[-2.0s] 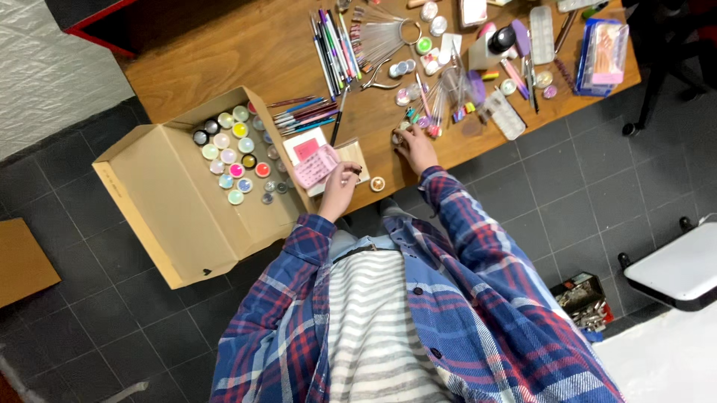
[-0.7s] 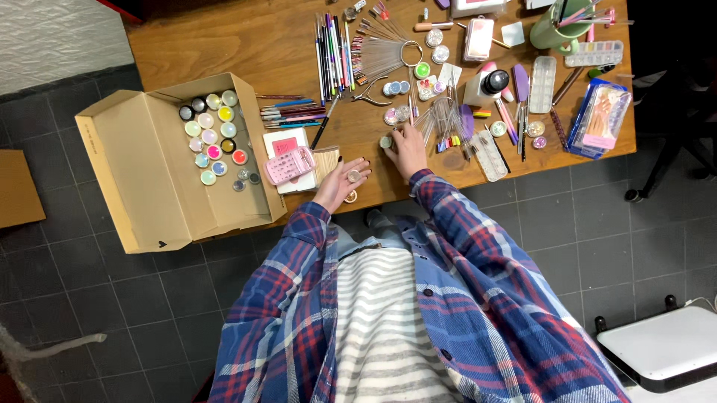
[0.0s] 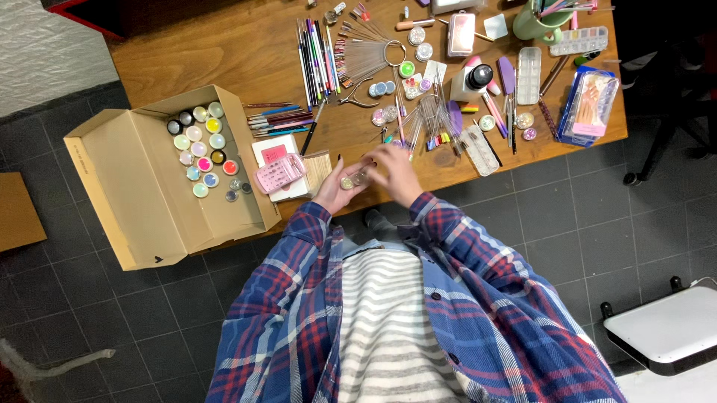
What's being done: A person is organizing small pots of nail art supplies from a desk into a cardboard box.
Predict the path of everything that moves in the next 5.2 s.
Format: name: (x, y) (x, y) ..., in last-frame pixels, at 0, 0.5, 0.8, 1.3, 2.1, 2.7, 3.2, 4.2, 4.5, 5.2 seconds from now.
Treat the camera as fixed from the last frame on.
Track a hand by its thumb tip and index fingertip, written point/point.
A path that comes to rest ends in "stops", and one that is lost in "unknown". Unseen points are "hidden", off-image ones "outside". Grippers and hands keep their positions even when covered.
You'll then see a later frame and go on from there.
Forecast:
small bronze glitter pot: (358, 178) (347, 179) (355, 177) (349, 168) (338, 152) hidden hidden hidden (337, 140) (320, 148)
small pale gold glitter pot: (347, 182) (335, 184) (343, 183) (353, 181) (331, 159) hidden hidden hidden hidden hidden
small lilac glitter pot: (399, 144) (394, 145) (376, 155) (365, 171) (336, 141) (354, 122) (351, 119) (342, 129) (343, 124) (328, 133)
small slate blue glitter pot: (374, 90) (374, 90) (374, 90) (374, 90) (372, 88) (347, 150) (342, 153) (333, 154) (335, 154) (319, 162)
small dark glitter pot: (382, 88) (382, 88) (382, 88) (382, 88) (382, 88) (382, 88) (382, 88) (346, 127) (346, 143) (327, 148)
small light blue glitter pot: (390, 87) (390, 87) (390, 87) (390, 87) (390, 87) (390, 87) (390, 87) (390, 87) (390, 87) (375, 94)
left hand: (342, 156)/(367, 163) (325, 157)/(356, 158) (337, 156)/(364, 158) (363, 166)/(371, 162) (318, 135)/(335, 124) (322, 114)/(360, 106) (318, 106)/(354, 100) (322, 119)/(343, 109) (331, 119)/(349, 109) (317, 128)/(330, 116)
right hand: (363, 178)/(363, 162) (395, 152)/(399, 139) (378, 159)/(382, 148) (367, 171)/(370, 153) (380, 98)/(375, 83) (353, 158)/(345, 144) (347, 163)/(338, 145) (352, 132)/(340, 111) (350, 148)/(341, 131) (378, 96)/(370, 87)

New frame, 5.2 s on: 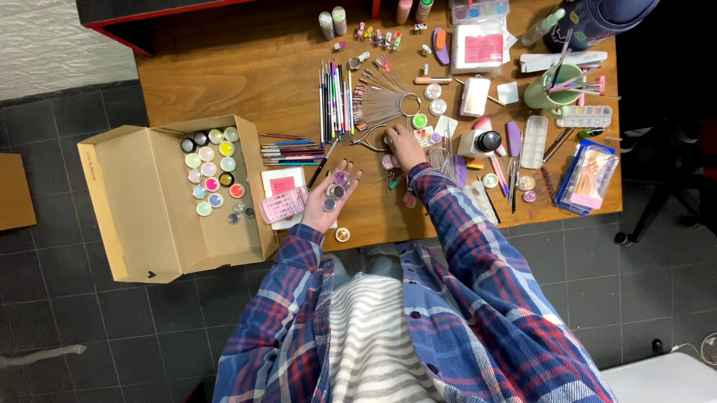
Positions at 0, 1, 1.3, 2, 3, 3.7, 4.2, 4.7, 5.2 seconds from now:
small bronze glitter pot: (330, 190) hidden hidden hidden hidden hidden hidden hidden (127, 255)
small lilac glitter pot: (341, 177) (370, 175) (379, 175) (357, 182) (159, 259) (128, 250) (135, 240) (143, 230) (199, 237)
small slate blue glitter pot: (328, 204) (354, 200) (361, 199) (342, 208) (150, 294) (110, 282) (136, 265) (120, 273) (96, 279)
small dark glitter pot: (337, 191) (363, 189) (371, 188) (352, 196) (165, 272) (133, 262) (162, 247) (148, 253) hidden
small light blue glitter pot: (389, 139) (368, 192) (358, 190) (337, 200) (143, 289) (110, 272) (139, 253) (127, 259) (101, 266)
small deep purple glitter pot: (435, 138) (435, 138) (434, 136) (433, 133) (220, 227) (222, 218) hidden hidden hidden
left hand: (330, 171)/(344, 161) (367, 154)/(397, 163) (363, 162)/(383, 162) (334, 171)/(360, 166) (149, 260)/(164, 239) (119, 246)/(139, 228) (152, 225)/(161, 224) (138, 231)/(155, 223) (103, 242)/(128, 221)
right hand: (391, 141)/(385, 132) (368, 202)/(368, 181) (423, 143)/(418, 130) (433, 142)/(436, 129) (221, 237)/(205, 225) (222, 223)/(214, 215) (157, 244)/(143, 237) (164, 234)/(149, 226) (208, 237)/(202, 229)

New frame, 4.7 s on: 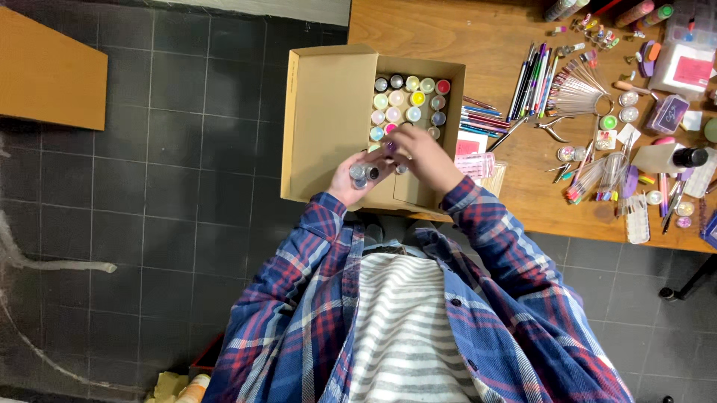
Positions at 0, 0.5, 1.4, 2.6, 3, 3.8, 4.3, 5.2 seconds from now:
small pale gold glitter pot: hidden hidden (346, 161) (349, 165) (344, 166) (373, 170) (366, 167) hidden
small lilac glitter pot: (389, 147) (374, 175) (376, 175) (376, 175) (376, 175) hidden hidden hidden
small slate blue glitter pot: (358, 182) (330, 182) (340, 173) (343, 177) (338, 178) (366, 180) (362, 178) (381, 176)
small light blue glitter pot: (357, 171) (325, 172) (333, 164) (389, 149) (388, 179) stops
left hand: (366, 149)/(383, 145) (329, 150)/(350, 137) (341, 143)/(360, 130) (347, 141)/(367, 136) (345, 149)/(360, 135) (382, 162)/(396, 147) (373, 159)/(388, 144) (397, 143)/(404, 142)
right hand: (391, 158)/(383, 146) (373, 179)/(374, 169) (399, 155)/(399, 136) (391, 160)/(390, 142) (390, 183)/(386, 174) (393, 171)/(387, 154) (407, 175)/(406, 175) (382, 184)/(379, 170)

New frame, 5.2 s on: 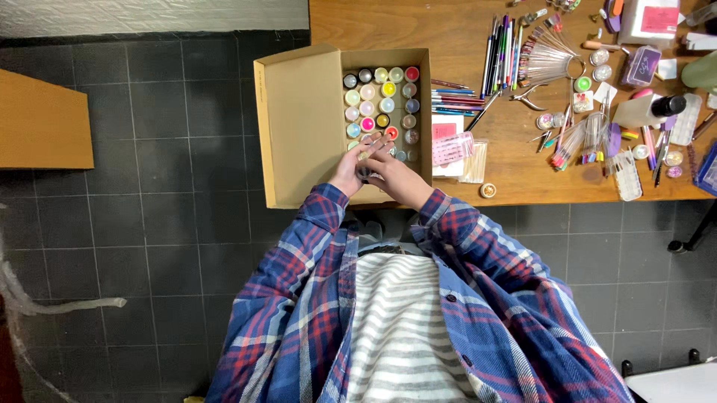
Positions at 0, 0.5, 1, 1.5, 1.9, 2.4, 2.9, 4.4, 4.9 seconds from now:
clear pot of white glitter: (558, 120) (558, 120) (558, 120) (558, 120) (558, 120) (558, 120) (558, 120) (564, 134) (526, 147)
left hand: (375, 136)/(383, 134) (361, 156)/(367, 149) (355, 157)/(370, 136) (357, 148)/(368, 134) (339, 159)/(342, 155) (344, 156)/(347, 153) (397, 162)/(401, 159) (540, 144)/(537, 138) (527, 134)/(534, 131)
right hand: (365, 179)/(360, 165) (403, 147)/(399, 139) (399, 146)/(403, 138) (361, 159)/(357, 143) (361, 166)/(355, 153) (356, 167)/(353, 161) (404, 154)/(399, 140) (560, 144)/(566, 125) (563, 129)/(565, 121)

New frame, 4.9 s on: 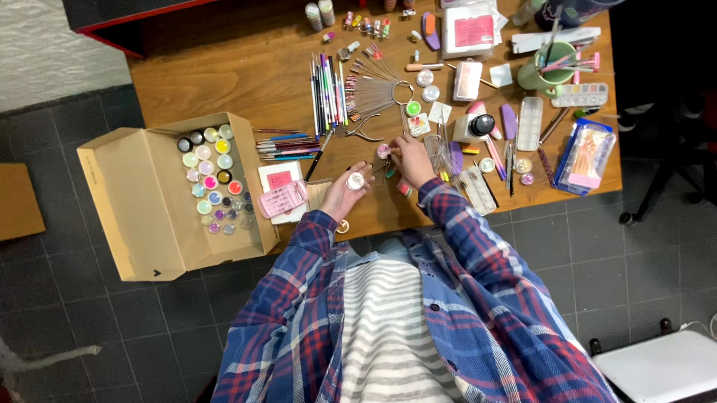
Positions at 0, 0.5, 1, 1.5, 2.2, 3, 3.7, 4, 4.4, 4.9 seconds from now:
clear pot of pink glitter: (383, 150) (380, 147) (371, 174) (358, 177) (368, 161) (368, 160) (370, 152) hidden hidden hidden
small pot of gold flakes: hidden hidden hidden (414, 128) (384, 148) (358, 176) (358, 168) (369, 169) (364, 168) (354, 166)
clear pot of neon green powder: (413, 109) (413, 109) (413, 109) (413, 109) (413, 109) (413, 106) (399, 118) (374, 157) (369, 162) (357, 158)
left hand: (354, 168)/(365, 161) (339, 153)/(356, 148) (370, 155)/(385, 155) (355, 160)/(364, 160) (359, 151)/(370, 146) (360, 149)/(370, 143) (357, 138)/(374, 134) (366, 134)/(387, 136) (374, 149)/(380, 140) (358, 142)/(363, 138)
right hand: (389, 156)/(389, 148) (380, 154)/(386, 142) (375, 185)/(374, 164) (416, 134)/(413, 125) (391, 151)/(386, 136) (417, 112)/(416, 102) (401, 122)/(406, 100) (377, 163)/(377, 140) (379, 148)/(384, 125) (418, 108)/(439, 82)

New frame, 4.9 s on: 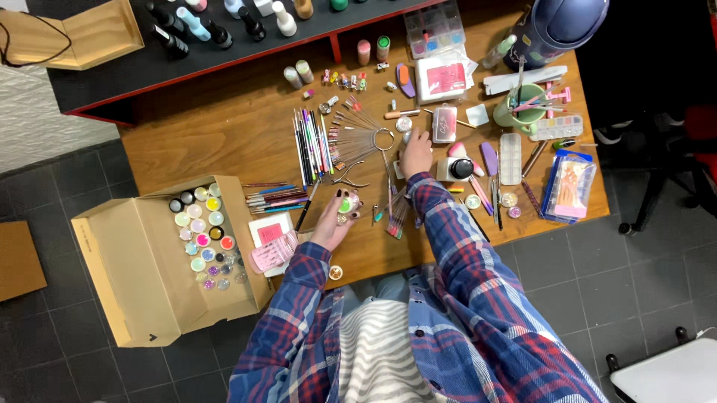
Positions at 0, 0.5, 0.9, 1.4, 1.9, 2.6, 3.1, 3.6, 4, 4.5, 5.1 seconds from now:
clear pot of neon green powder: (345, 206) (349, 192) hidden hidden hidden hidden hidden hidden (164, 308) (164, 295) (177, 281)
clear pot of silver glitter: (409, 137) (370, 164) (356, 202) (348, 196) (348, 195) (336, 205) (251, 269) (154, 325) (151, 314) (147, 301) (143, 286)
clear pot of pale rose glitter: (403, 124) (403, 124) (403, 124) (403, 124) (401, 125) (348, 181) (242, 279) (164, 292) (179, 240) (169, 234) (161, 241)
left hand: (342, 195)/(347, 190) (337, 180)/(352, 179) (347, 183)/(363, 181) (345, 192)/(347, 184) (344, 190)/(346, 186) (333, 197)/(332, 188) (248, 257)/(250, 247) (149, 313)/(159, 305) (138, 306)/(155, 295) (137, 288)/(160, 284) (141, 272)/(173, 267)
right hand: (400, 154)/(416, 130) (376, 173)/(376, 151) (357, 212)/(351, 190) (376, 157)/(384, 140) (398, 137)/(398, 119) (349, 191)/(352, 152) (253, 285)/(235, 250) (173, 298)/(151, 272) (186, 246)/(172, 224) (181, 240)/(164, 218) (138, 300)/(130, 282)

